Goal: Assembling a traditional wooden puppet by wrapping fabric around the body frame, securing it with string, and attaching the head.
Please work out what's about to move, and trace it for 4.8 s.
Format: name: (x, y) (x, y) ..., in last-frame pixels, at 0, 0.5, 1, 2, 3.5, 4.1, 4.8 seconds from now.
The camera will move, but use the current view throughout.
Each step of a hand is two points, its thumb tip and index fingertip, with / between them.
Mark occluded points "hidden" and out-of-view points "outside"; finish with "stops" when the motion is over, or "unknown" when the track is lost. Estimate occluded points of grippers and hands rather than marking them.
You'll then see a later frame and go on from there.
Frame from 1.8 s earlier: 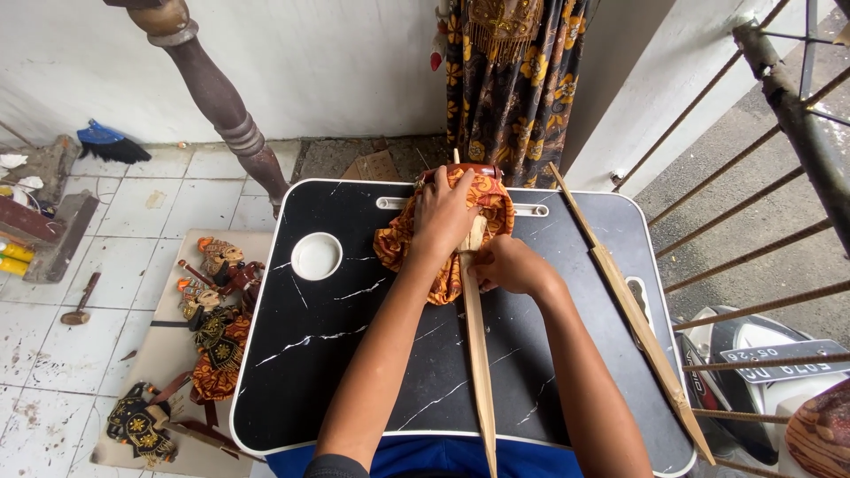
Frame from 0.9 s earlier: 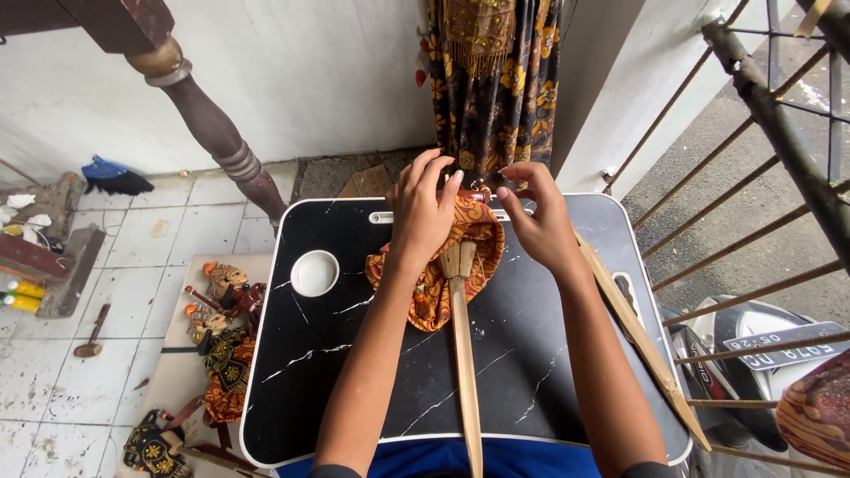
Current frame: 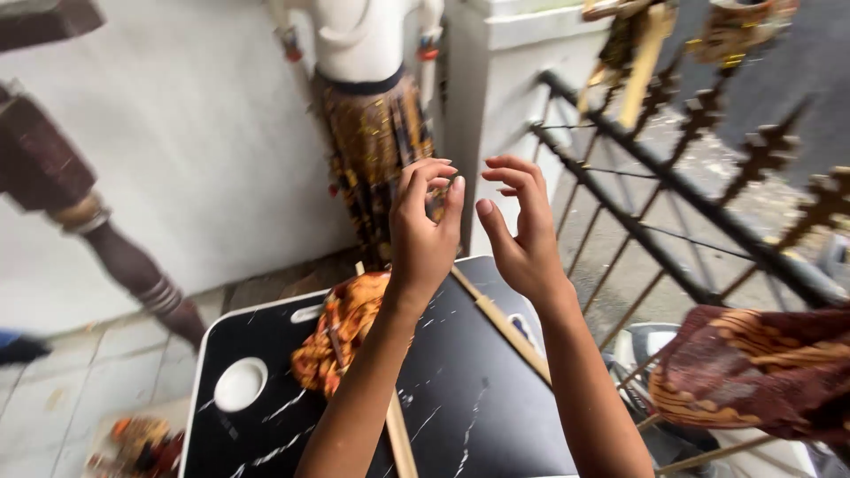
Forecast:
painted puppet head with orange crown: hidden outside outside outside (319, 216) (334, 213) (343, 224)
left hand: (459, 179)/(454, 175) (751, 137)/(739, 138) outside outside (302, 230)/(292, 207) (324, 222)/(313, 208) (336, 227)/(329, 218)
right hand: (480, 199)/(482, 176) outside outside outside (336, 231)/(332, 197) (344, 222)/(344, 199) (347, 239)/(357, 214)

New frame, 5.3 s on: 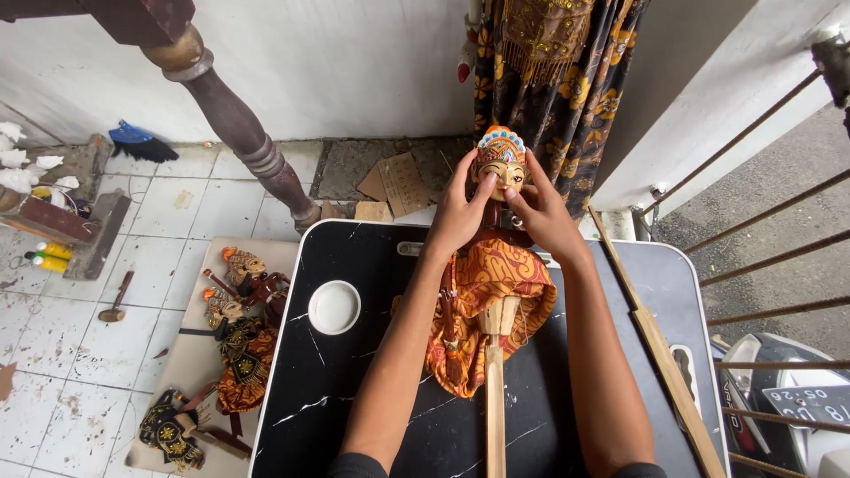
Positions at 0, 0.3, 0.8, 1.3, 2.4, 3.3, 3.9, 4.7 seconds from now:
painted puppet head with orange crown: (501, 163) (498, 166) (501, 169) (495, 177) (488, 178) (497, 188) (496, 187) (508, 189)
left hand: (495, 176)/(478, 150) (492, 176)/(470, 155) (488, 172)/(473, 170) (488, 179)/(473, 183) (506, 186)/(466, 166) (517, 233)/(469, 174) (497, 188)/(469, 167) (514, 194)/(481, 169)
right hand: (504, 188)/(526, 147) (507, 183)/(525, 148) (522, 176)/(523, 156) (506, 181)/(511, 158) (500, 188)/(502, 156) (511, 182)/(507, 166) (506, 182)/(507, 168) (525, 184)/(523, 173)

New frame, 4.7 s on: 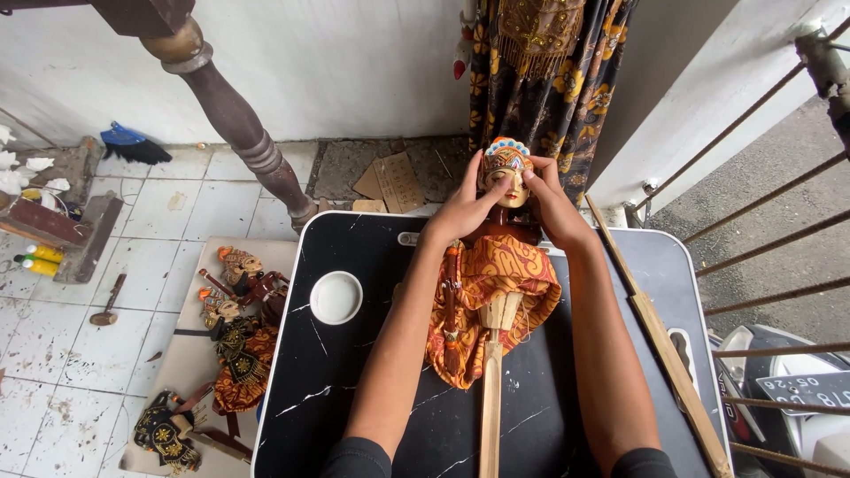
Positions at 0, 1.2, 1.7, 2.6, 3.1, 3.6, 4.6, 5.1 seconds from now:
wooden puppet body with orange batik skirt and rod: (497, 299) (497, 299) (497, 299) (497, 299) (497, 299) (486, 296) (503, 275) (495, 284)
painted puppet head with orange crown: (506, 173) (494, 169) (495, 168) (490, 170) (487, 171) (486, 173) (514, 148) (511, 149)
left hand: (513, 175)/(480, 155) (487, 163)/(465, 159) (492, 165)/(467, 157) (490, 168)/(460, 166) (486, 168)/(456, 170) (479, 229)/(458, 213) (487, 193)/(486, 201) (485, 198)/(487, 196)
right hand: (524, 166)/(520, 157) (495, 158)/(503, 149) (504, 160)/(506, 152) (496, 166)/(502, 153) (490, 166)/(496, 150) (499, 163)/(503, 140) (530, 154)/(536, 128) (524, 166)/(537, 128)

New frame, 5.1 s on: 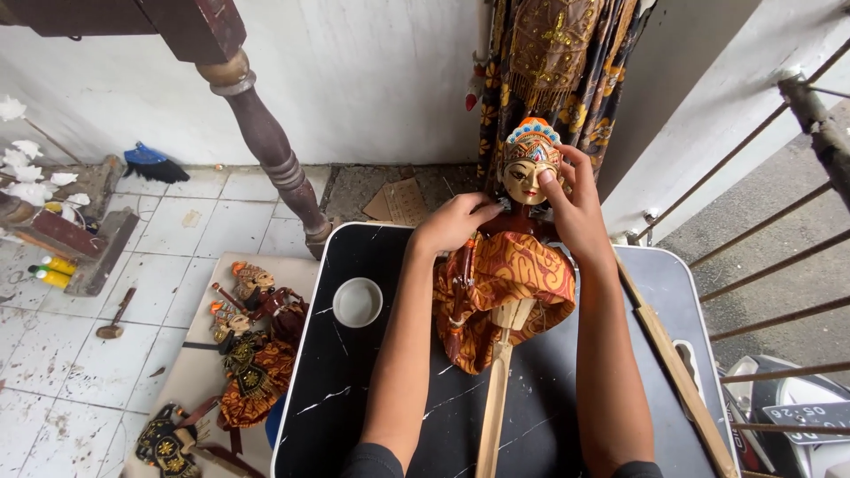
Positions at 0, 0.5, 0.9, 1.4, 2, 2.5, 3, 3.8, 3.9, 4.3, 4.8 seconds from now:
wooden puppet body with orange batik skirt and rod: (511, 287) (516, 297) (512, 305) (509, 311) (514, 300) (518, 288) (506, 269) (383, 283) (346, 290) (166, 343) (25, 429)
painted puppet head with orange crown: (530, 163) (522, 176) (518, 188) (523, 193) (519, 180) (529, 159) (495, 138) (337, 108) (292, 110) (68, 159) outside
left hand: (504, 207)/(505, 207) (510, 225)/(506, 227) (504, 237)/(496, 237) (502, 243)/(496, 240) (504, 226)/(501, 222) (500, 213)/(504, 208) (478, 193)/(484, 187) (337, 197)/(336, 174) (293, 201)/(295, 183) (95, 259)/(92, 235) outside
right hand: (541, 176)/(551, 147) (530, 179)/(536, 151) (523, 186)/(532, 171) (538, 190)/(542, 179) (523, 183)/(535, 157) (547, 183)/(563, 143) (528, 199)/(527, 176) (401, 186)/(399, 152) (364, 187)/(360, 157) (172, 227)/(172, 207) outside/(2, 323)

